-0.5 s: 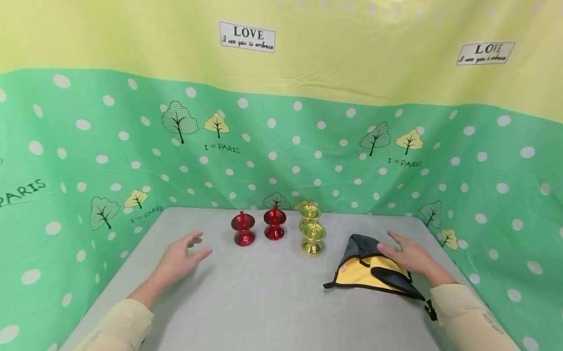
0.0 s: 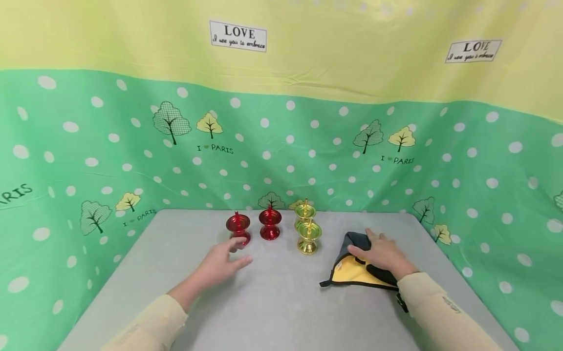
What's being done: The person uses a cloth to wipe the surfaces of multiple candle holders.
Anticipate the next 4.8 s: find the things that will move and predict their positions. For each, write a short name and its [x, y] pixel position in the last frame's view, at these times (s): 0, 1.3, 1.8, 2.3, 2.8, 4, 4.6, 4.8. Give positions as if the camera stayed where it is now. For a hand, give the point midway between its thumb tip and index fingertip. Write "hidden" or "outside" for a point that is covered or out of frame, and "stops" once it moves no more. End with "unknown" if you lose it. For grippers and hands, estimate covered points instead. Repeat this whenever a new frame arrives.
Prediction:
gold candle holder: [308, 237] [308, 237] [309, 238] [301, 240] [286, 245] [257, 243] [282, 250] [282, 250]
gray and yellow cloth: [359, 266] [361, 263] [366, 263] [333, 251] [310, 259] [363, 243] [311, 264] [306, 270]
left hand: [244, 250] [312, 232] [311, 230] [303, 240] [292, 244] [263, 234] [289, 239] [289, 242]
right hand: [358, 240] [356, 248] [361, 245] [332, 236] [299, 248] [352, 221] [300, 248] [294, 256]

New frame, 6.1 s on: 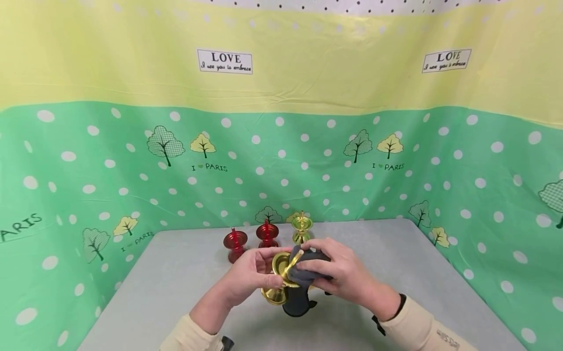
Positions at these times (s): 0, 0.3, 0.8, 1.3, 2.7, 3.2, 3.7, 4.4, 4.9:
gold candle holder: [281, 277] [284, 276] [285, 262] [285, 263] [291, 269] [288, 256] [290, 256] [284, 258] [286, 264]
left hand: [287, 266] [289, 265] [290, 254] [286, 251] [292, 254] [288, 247] [287, 247] [288, 253] [283, 255]
right hand: [296, 276] [299, 270] [297, 269] [300, 260] [303, 265] [297, 261] [303, 255] [295, 266] [297, 262]

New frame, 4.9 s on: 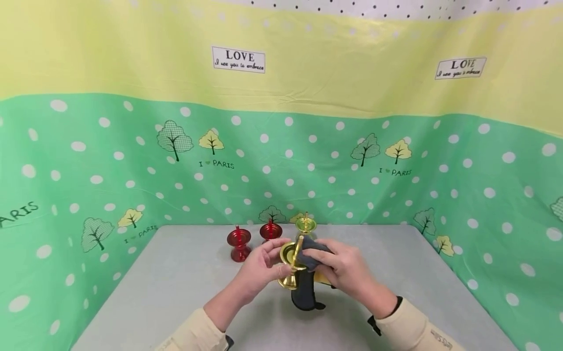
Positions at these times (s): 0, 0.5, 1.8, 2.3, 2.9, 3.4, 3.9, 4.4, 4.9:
gold candle holder: [291, 264] [291, 272] [283, 250] [288, 250] [291, 246] stops
gray and yellow cloth: [307, 275] [308, 281] [303, 275] [304, 277] [305, 277] [303, 287] [301, 281] [301, 283] [301, 287]
left hand: [289, 255] [290, 260] [277, 239] [284, 239] stops
right hand: [303, 263] [300, 269] [301, 257] [296, 252] [300, 246] [297, 249] stops

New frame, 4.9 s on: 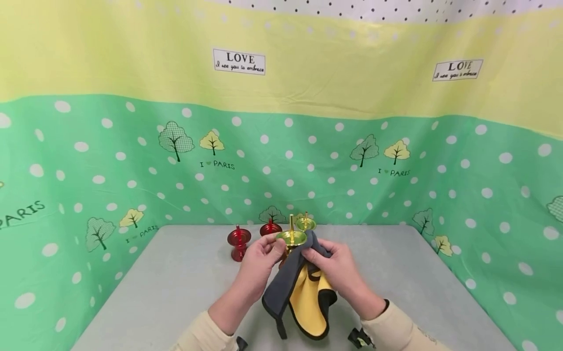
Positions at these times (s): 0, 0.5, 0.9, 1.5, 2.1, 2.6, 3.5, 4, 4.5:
gray and yellow cloth: [300, 285] [307, 285] [307, 279] [318, 276] [311, 279] [307, 280] [311, 284] [303, 286] [301, 287]

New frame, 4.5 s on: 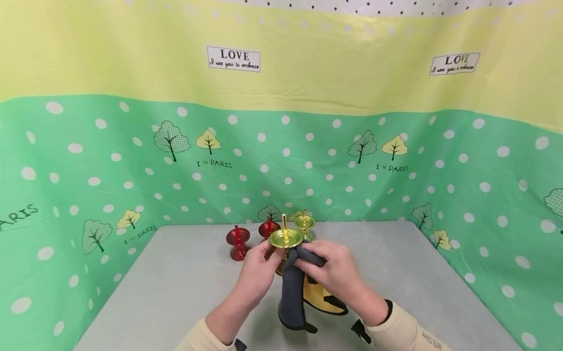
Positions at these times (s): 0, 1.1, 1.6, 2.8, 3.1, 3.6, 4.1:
right hand: [295, 256] [293, 270] [295, 271] [300, 267] [305, 268] [294, 273] [293, 271]

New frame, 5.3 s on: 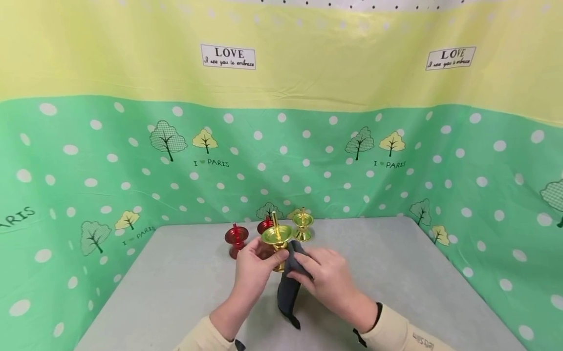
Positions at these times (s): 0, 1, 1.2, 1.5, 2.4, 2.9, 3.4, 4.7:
gold candle holder: [279, 245] [281, 252] [285, 259] [274, 260] [212, 250] [210, 240] stops
gray and yellow cloth: [292, 280] [305, 278] [323, 278] [335, 279] [344, 279] [343, 277] [342, 277] [346, 277]
left hand: [281, 245] [282, 254] [284, 259] [272, 265] [205, 255] [201, 246] [203, 245] [203, 256]
right hand: [288, 268] [300, 267] [317, 260] [333, 255] [343, 253] [341, 252] [340, 252] [345, 252]

